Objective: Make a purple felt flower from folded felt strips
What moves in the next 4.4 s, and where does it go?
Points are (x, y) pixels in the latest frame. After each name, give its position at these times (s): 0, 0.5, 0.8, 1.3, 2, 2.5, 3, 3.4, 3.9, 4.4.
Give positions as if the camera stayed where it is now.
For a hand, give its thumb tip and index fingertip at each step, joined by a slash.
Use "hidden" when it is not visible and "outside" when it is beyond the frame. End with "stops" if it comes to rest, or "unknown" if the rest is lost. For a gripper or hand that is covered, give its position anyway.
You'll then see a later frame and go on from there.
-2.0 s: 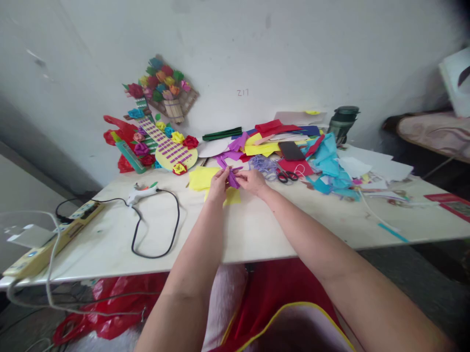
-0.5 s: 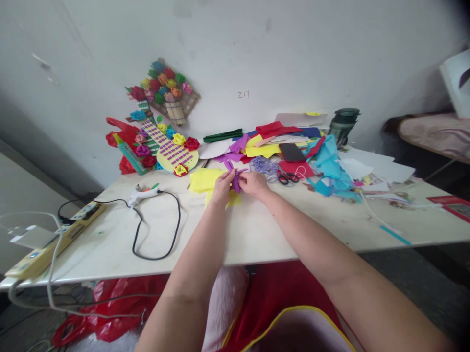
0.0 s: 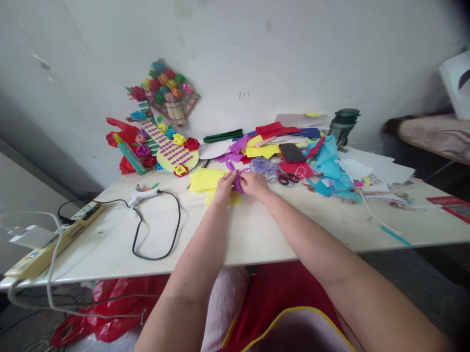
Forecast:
purple felt flower: (236, 178) (237, 178) (238, 177) (239, 176) (240, 172) stops
left hand: (238, 170)/(240, 172) (238, 170)/(240, 174) (238, 168)/(241, 175) (241, 169)/(242, 177) (242, 184)/(239, 170) (243, 184)/(242, 174) (241, 180)/(242, 175) (240, 179)/(243, 177) stops

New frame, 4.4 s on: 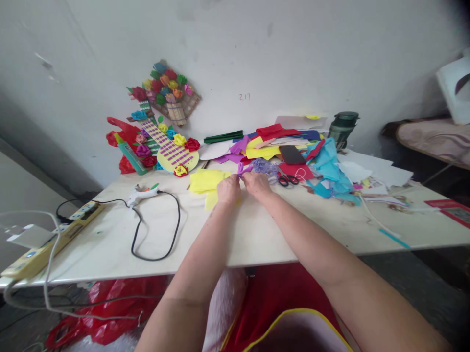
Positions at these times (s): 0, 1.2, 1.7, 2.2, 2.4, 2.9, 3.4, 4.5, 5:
right hand: (243, 177)/(243, 179) (244, 177)/(243, 179) (243, 178)/(243, 179) (241, 179)/(242, 179) (241, 179)/(243, 180) (241, 178)/(244, 180) (241, 178)/(243, 170) (247, 177)/(245, 179) (256, 163)/(249, 171)

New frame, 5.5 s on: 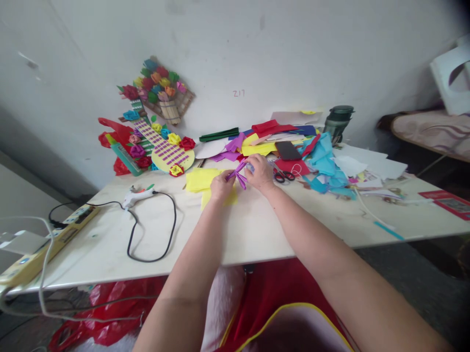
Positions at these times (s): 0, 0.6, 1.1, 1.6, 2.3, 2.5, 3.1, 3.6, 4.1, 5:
purple felt flower: (239, 174) (240, 175) (241, 177) (241, 178) (240, 180) (239, 181) (237, 184) (234, 180) (233, 181) (237, 182)
right hand: (247, 169)/(244, 163) (245, 172)/(242, 169) (244, 172)/(242, 172) (243, 173)/(242, 173) (240, 175)/(237, 176) (239, 177)/(237, 178) (239, 179)/(238, 181) (237, 177)/(233, 176) (235, 178)/(234, 179) (240, 178)/(237, 177)

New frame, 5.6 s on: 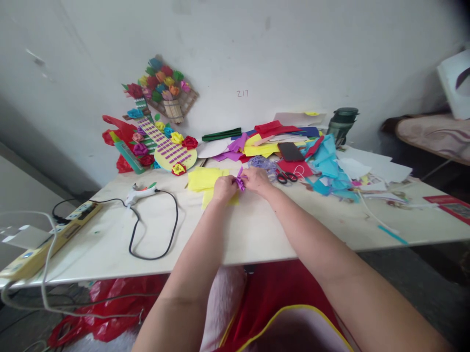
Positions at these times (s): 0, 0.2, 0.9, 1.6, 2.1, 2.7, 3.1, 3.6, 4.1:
left hand: (236, 182)/(236, 184) (235, 179)/(236, 180) (234, 180)/(234, 181) (237, 182)/(237, 180) (237, 173)/(236, 187) (230, 175)/(233, 183) stops
right hand: (241, 178)/(241, 178) (240, 175)/(240, 176) (241, 177)/(241, 178) (243, 177)/(240, 180) (237, 180)/(238, 183) (236, 181)/(237, 184) (235, 179)/(236, 186) (235, 177)/(232, 180) (232, 179)/(232, 182)

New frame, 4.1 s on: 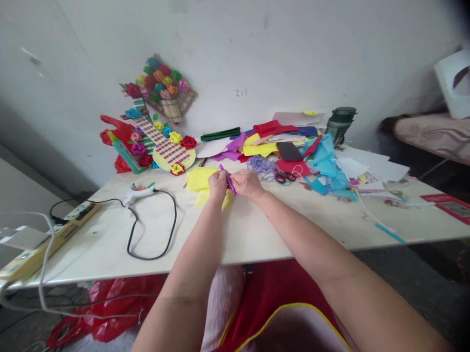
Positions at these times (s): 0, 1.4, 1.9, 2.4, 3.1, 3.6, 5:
purple felt flower: (229, 180) (236, 176) stops
left hand: (226, 172)/(227, 178) (220, 164)/(225, 174) (235, 172)/(238, 175) (237, 180)/(238, 178) (233, 179)/(236, 177) (233, 182)/(236, 182) (231, 184)/(236, 184)
right hand: (231, 179)/(231, 182) (235, 171)/(240, 174) (237, 168)/(241, 171) (241, 174)/(240, 173) (239, 175)/(239, 173) (241, 177)/(239, 178) (238, 177)/(236, 178)

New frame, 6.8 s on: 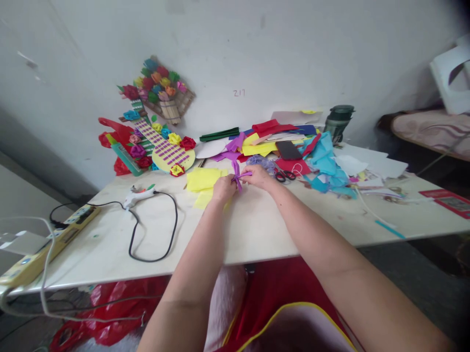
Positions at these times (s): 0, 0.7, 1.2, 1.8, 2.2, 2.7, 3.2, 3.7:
right hand: (240, 178)/(241, 179) (246, 171)/(239, 166) (246, 174)/(242, 172) (244, 178)/(240, 177) (242, 178)/(240, 179) (242, 179)/(240, 178) (241, 176)/(240, 176) (240, 181)/(238, 177)

